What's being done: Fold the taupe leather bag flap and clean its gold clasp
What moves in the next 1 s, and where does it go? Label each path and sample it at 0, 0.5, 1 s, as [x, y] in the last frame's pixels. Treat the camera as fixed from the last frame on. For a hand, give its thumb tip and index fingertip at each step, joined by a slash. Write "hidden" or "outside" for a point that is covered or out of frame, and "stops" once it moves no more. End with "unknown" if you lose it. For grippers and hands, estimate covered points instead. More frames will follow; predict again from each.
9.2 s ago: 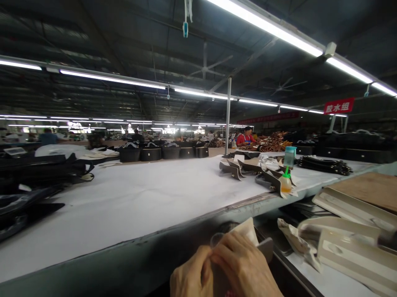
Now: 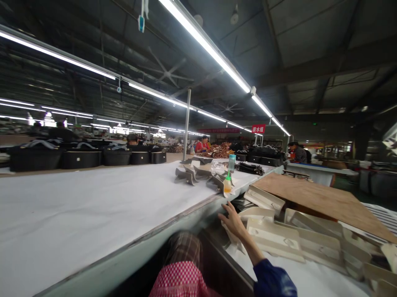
taupe leather bag flap with cream lining: [219, 183] [204, 178] [136, 244]
right hand: [219, 212]/[220, 205] [197, 191]/[199, 186] [124, 274]/[125, 242]

